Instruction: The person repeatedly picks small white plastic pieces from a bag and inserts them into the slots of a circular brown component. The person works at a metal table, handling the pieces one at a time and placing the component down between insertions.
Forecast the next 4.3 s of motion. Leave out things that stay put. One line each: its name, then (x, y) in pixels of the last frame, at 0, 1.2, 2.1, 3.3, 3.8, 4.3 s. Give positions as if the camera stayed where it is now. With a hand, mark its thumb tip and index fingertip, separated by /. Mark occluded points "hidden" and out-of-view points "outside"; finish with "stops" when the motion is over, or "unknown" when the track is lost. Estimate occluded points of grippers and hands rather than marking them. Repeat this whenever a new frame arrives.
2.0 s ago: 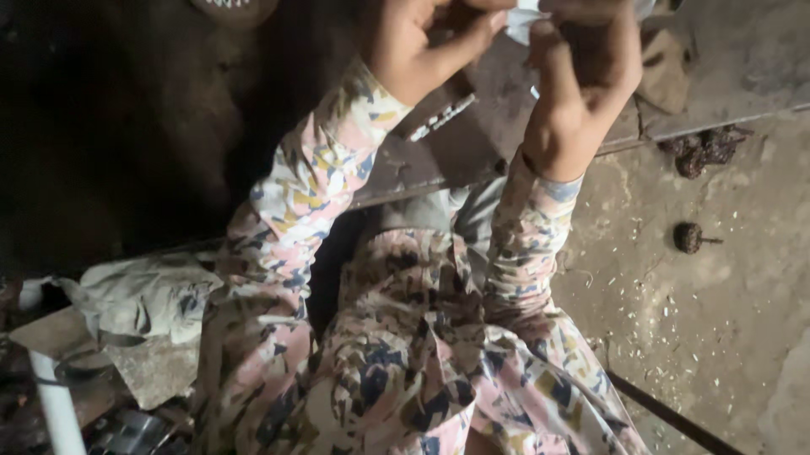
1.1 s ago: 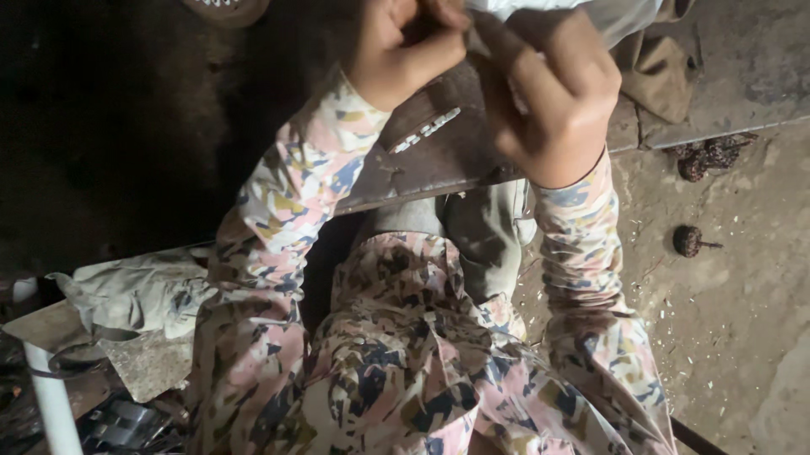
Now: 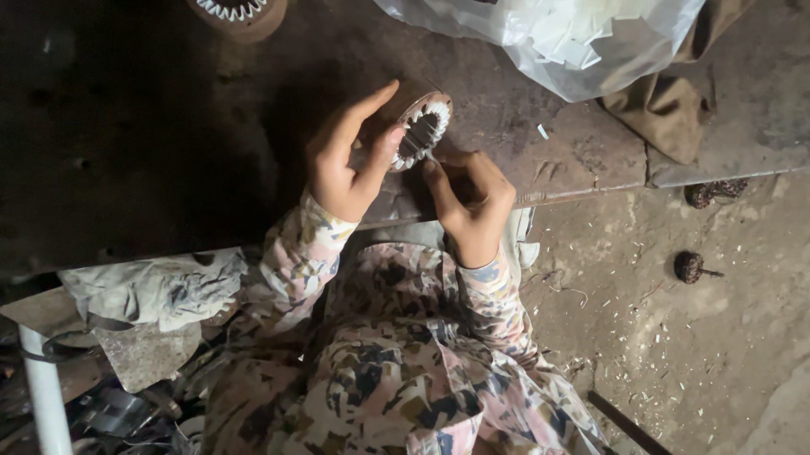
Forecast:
brown slotted stator ring: (415, 129) (417, 134) (425, 129) hidden hidden (456, 142)
left hand: (393, 130)/(387, 90) (406, 132)/(400, 89) (413, 145)/(413, 105) unknown
right hand: (432, 164)/(441, 159) (435, 173)/(433, 157) (432, 163)/(440, 156) (403, 155)/(424, 105) (385, 156)/(399, 105) (445, 157)/(471, 102)

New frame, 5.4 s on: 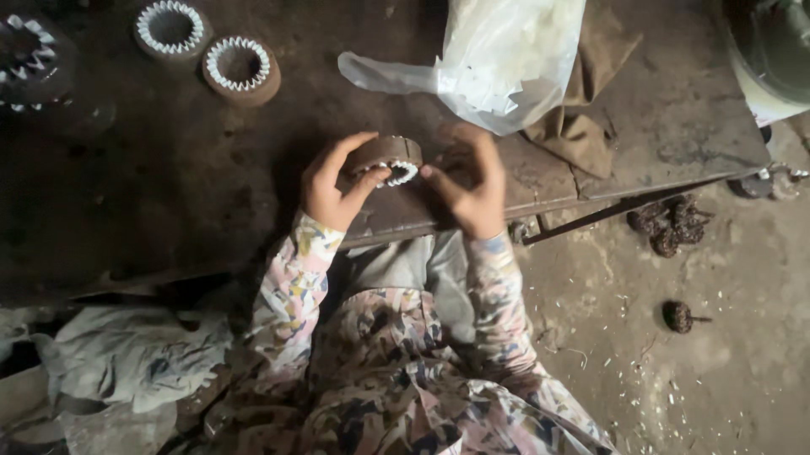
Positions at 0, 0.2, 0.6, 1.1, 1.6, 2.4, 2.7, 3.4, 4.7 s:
brown slotted stator ring: (389, 161) (386, 158) (380, 181) (380, 181) (380, 181) (380, 181) (380, 181) (380, 181) (366, 163)
small white plastic piece: hidden hidden hidden (469, 181) (400, 277) (423, 287) (400, 301) (402, 220) (391, 188)
left hand: (386, 167)/(369, 133) (388, 165)/(371, 133) (373, 129)/(378, 115) (426, 179)/(423, 136) (387, 280)/(388, 271) (415, 294)/(406, 295) (392, 300)/(375, 298) (382, 201)/(363, 170) (383, 159)/(360, 127)
right hand: (435, 163)/(449, 128) (486, 107)/(487, 84) (469, 82)/(471, 76) (486, 193)/(470, 199) (408, 283)/(412, 274) (433, 279)/(433, 274) (404, 313)/(401, 297) (409, 232)/(411, 224) (401, 206)/(395, 189)

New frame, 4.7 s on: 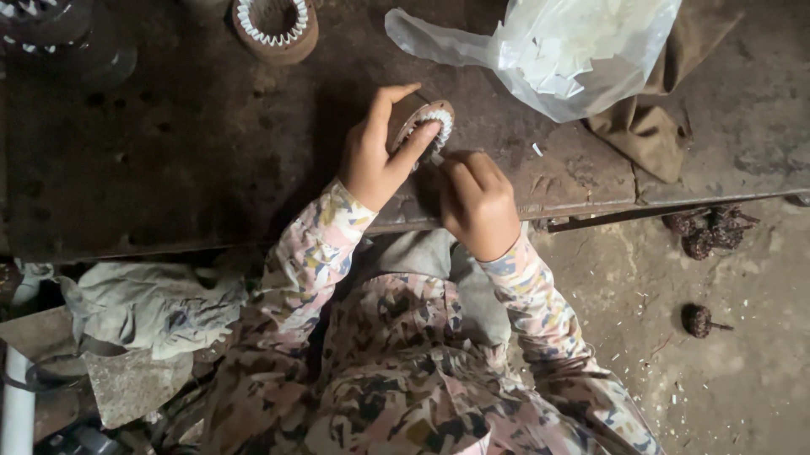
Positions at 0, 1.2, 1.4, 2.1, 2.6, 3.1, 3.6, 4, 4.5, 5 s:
brown slotted stator ring: (423, 129) (416, 125) (417, 123) (420, 136) (417, 129) (425, 130) (439, 134) (434, 147) (426, 155) (451, 140)
left hand: (433, 127)/(413, 88) (425, 123)/(408, 85) (428, 128)/(417, 86) (416, 169)/(413, 87) (417, 162)/(406, 87) (424, 158)/(417, 92) (435, 167)/(426, 89) (440, 186)/(417, 86) (436, 189)/(402, 87) (397, 164)/(354, 101)
right hand: (444, 180)/(442, 162) (432, 169)/(438, 155) (423, 158)/(448, 138) (431, 166)/(458, 102) (422, 159)/(460, 98) (434, 157)/(465, 102) (527, 127)/(539, 99) (534, 74)/(554, 55) (597, 62)/(615, 47) (587, 145)/(593, 122)

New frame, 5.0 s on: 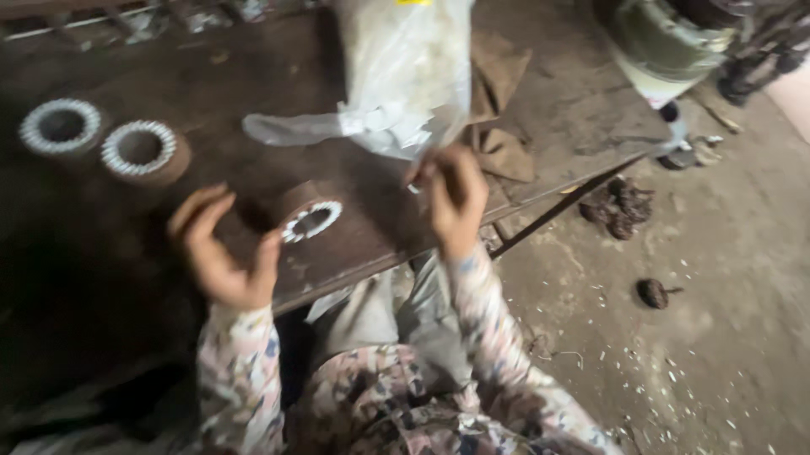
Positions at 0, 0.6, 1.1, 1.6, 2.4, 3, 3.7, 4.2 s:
brown slotted stator ring: (305, 212) (305, 212) (305, 212) (305, 212) (305, 212) (277, 218) (261, 209) (258, 211)
small white plastic piece: hidden (338, 281) (345, 278) (317, 303) (361, 272) (309, 238) hidden hidden
left hand: (282, 233)/(229, 197) (317, 297)/(312, 280) (329, 291)/(324, 282) (329, 284)/(319, 274) (367, 243)/(330, 200) (289, 195)/(264, 191) (284, 192)/(248, 188) (287, 196)/(253, 192)
right hand: (430, 174)/(423, 157) (362, 280)/(355, 261) (366, 277)/(364, 264) (334, 306)/(328, 303) (370, 298)/(370, 283) (316, 243)/(325, 235) (304, 249)/(305, 242) (300, 250)/(306, 241)

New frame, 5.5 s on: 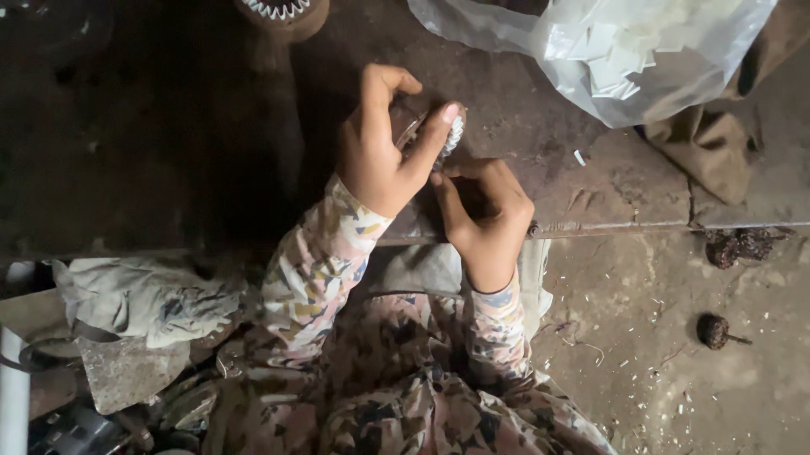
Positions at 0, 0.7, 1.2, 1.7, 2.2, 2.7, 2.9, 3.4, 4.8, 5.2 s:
brown slotted stator ring: (425, 131) (418, 96) (436, 137) (475, 169) (505, 192) (500, 187) (484, 186) (432, 236) (432, 236) (422, 207)
small white plastic piece: hidden hidden hidden hidden hidden hidden (522, 156) (476, 123) hidden (502, 180)
left hand: (450, 112)/(412, 89) (454, 112)/(420, 90) (453, 128)/(422, 99) (465, 151)/(450, 119) (492, 160)/(473, 116) (483, 144)/(475, 113) (473, 159)/(465, 112) (454, 130)/(453, 103) (422, 153)/(396, 146) (463, 153)/(479, 104)
right hand: (440, 177)/(455, 171) (445, 175)/(451, 164) (431, 176)/(477, 167) (533, 158)/(557, 154) (597, 88)/(622, 77) (621, 109)/(642, 80) (530, 171)/(571, 117) (498, 148)/(509, 135) (459, 204)/(440, 167) (503, 187)/(515, 174)

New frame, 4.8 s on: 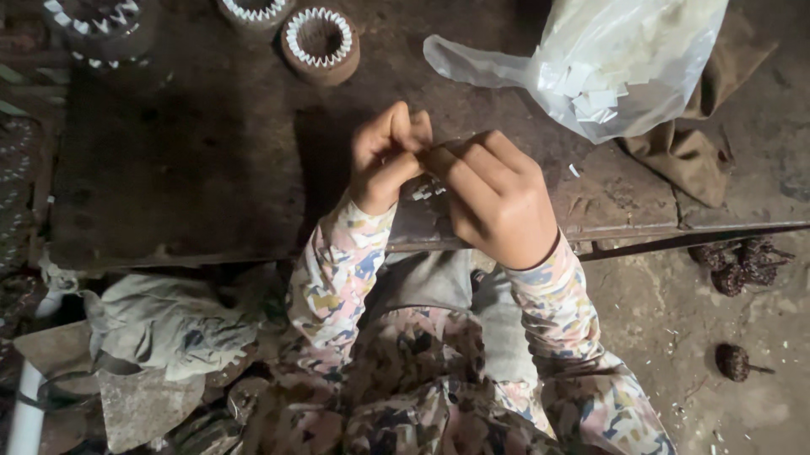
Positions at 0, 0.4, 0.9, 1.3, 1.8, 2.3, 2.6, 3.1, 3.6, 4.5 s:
brown slotted stator ring: (425, 185) (427, 153) (412, 143) (402, 127) (400, 132) (399, 129) (399, 127) (396, 136) (399, 129) (412, 125)
small white plastic piece: hidden (497, 176) (426, 193) (425, 191) (425, 189) (424, 187) (421, 186) (416, 185) hidden hidden
left hand: (427, 154)/(405, 149) (461, 150)/(471, 107) (417, 128)/(426, 117) (418, 132)/(426, 123) (417, 133)/(425, 125) (412, 126)/(419, 120) (417, 128)/(426, 123) (411, 130)/(421, 128) (418, 131)/(427, 128) (422, 129)/(431, 130)
right hand: (460, 190)/(442, 154) (498, 181)/(507, 169) (428, 202)/(439, 194) (428, 200)/(433, 187) (428, 199)/(429, 193) (435, 209)/(433, 193) (427, 199)/(427, 185) (424, 194)/(427, 186) (419, 198)/(423, 188) (426, 190)/(430, 182)

